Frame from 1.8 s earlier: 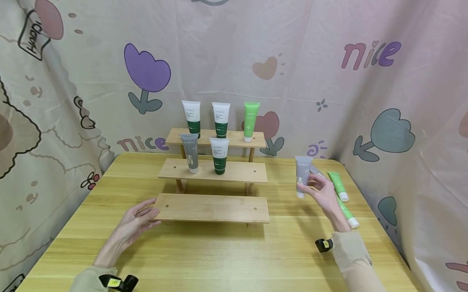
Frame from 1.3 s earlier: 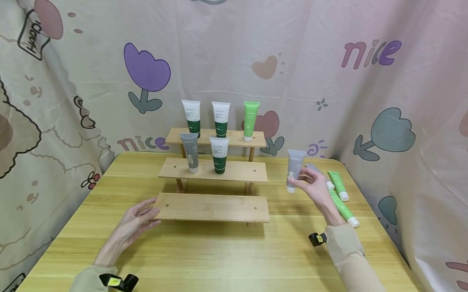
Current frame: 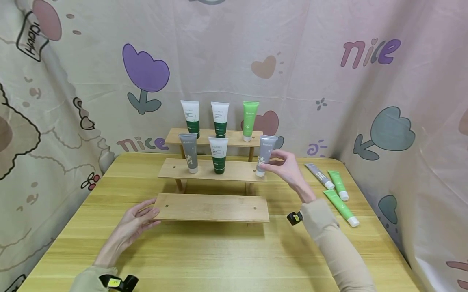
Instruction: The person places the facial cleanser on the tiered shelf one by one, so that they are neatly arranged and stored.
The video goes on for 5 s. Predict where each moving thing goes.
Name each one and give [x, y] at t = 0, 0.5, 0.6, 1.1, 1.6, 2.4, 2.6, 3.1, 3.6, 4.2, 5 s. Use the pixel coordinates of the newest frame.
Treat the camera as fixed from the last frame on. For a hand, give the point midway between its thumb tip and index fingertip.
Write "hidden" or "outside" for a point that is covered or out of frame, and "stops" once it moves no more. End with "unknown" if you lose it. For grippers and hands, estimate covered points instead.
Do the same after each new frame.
gray facial cleanser tube: [265, 155] [255, 154] [254, 154] [250, 154] stops
right hand: [258, 162] [249, 161] [247, 160] [244, 161] [243, 160] [244, 160] [249, 162] [283, 179] [319, 197] [335, 204] [341, 207]

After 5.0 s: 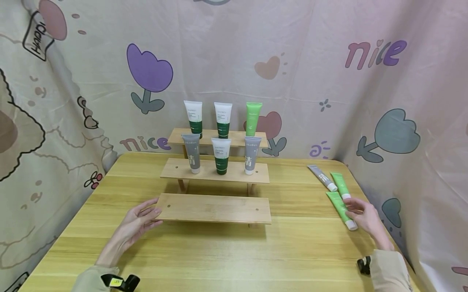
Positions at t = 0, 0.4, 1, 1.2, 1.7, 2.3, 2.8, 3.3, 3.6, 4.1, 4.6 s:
light green facial cleanser tube: [341, 209] [340, 209] [339, 209] [338, 209] [336, 204] [329, 191] [323, 182] [312, 178] [302, 178] [286, 178] [269, 178]
right hand: [344, 210] [343, 210] [340, 212] [340, 213] [339, 210] [329, 198] [322, 189] [310, 185] [299, 185] [282, 186] [265, 186]

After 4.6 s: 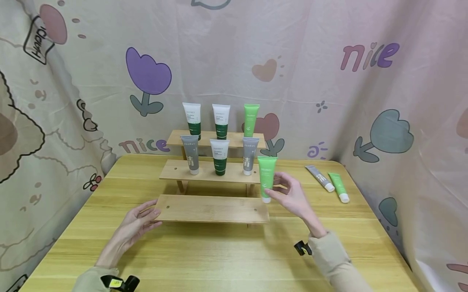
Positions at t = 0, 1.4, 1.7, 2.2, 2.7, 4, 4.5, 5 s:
light green facial cleanser tube: [266, 177] [214, 184] [206, 186] [194, 189] [186, 191] [182, 192] stops
right hand: [263, 186] [210, 191] [202, 193] [190, 196] [182, 197] [177, 197] [180, 197] [219, 196]

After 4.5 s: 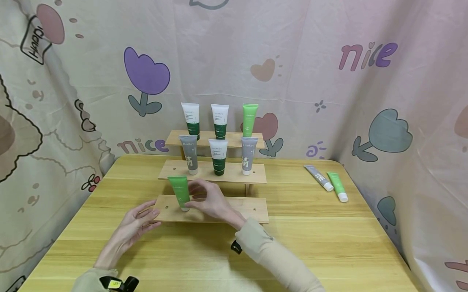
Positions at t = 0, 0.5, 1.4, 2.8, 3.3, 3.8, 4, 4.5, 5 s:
gray facial cleanser tube: [319, 178] [319, 178] [319, 178] [319, 178] [317, 177] [317, 177] [315, 177] [307, 183] [304, 186]
right hand: [179, 198] [217, 196] [300, 186] [317, 184] [317, 186] [319, 187] [317, 187] [311, 189] [308, 192]

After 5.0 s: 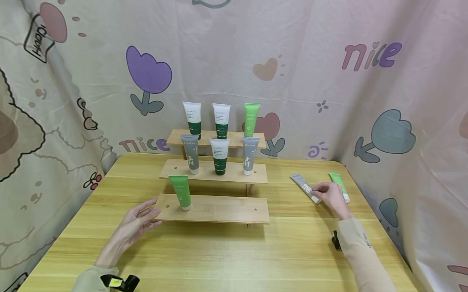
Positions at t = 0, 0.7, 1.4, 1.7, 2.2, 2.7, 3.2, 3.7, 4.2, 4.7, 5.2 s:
gray facial cleanser tube: [305, 187] [303, 188] [302, 188] [302, 188] [302, 185] [301, 180] [299, 175] [295, 174] [290, 173] [280, 174] [266, 178]
right hand: [310, 193] [306, 193] [305, 195] [305, 194] [304, 192] [303, 187] [299, 184] [293, 182] [286, 183] [275, 184] [259, 187]

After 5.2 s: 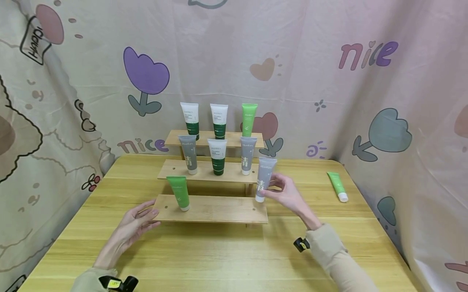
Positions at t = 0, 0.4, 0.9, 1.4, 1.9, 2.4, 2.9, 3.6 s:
gray facial cleanser tube: [264, 178] [252, 182] [235, 185] [224, 189] [216, 190] [214, 193] stops
right hand: [258, 187] [245, 191] [229, 194] [217, 197] [210, 198] [208, 200] [208, 200] [217, 196]

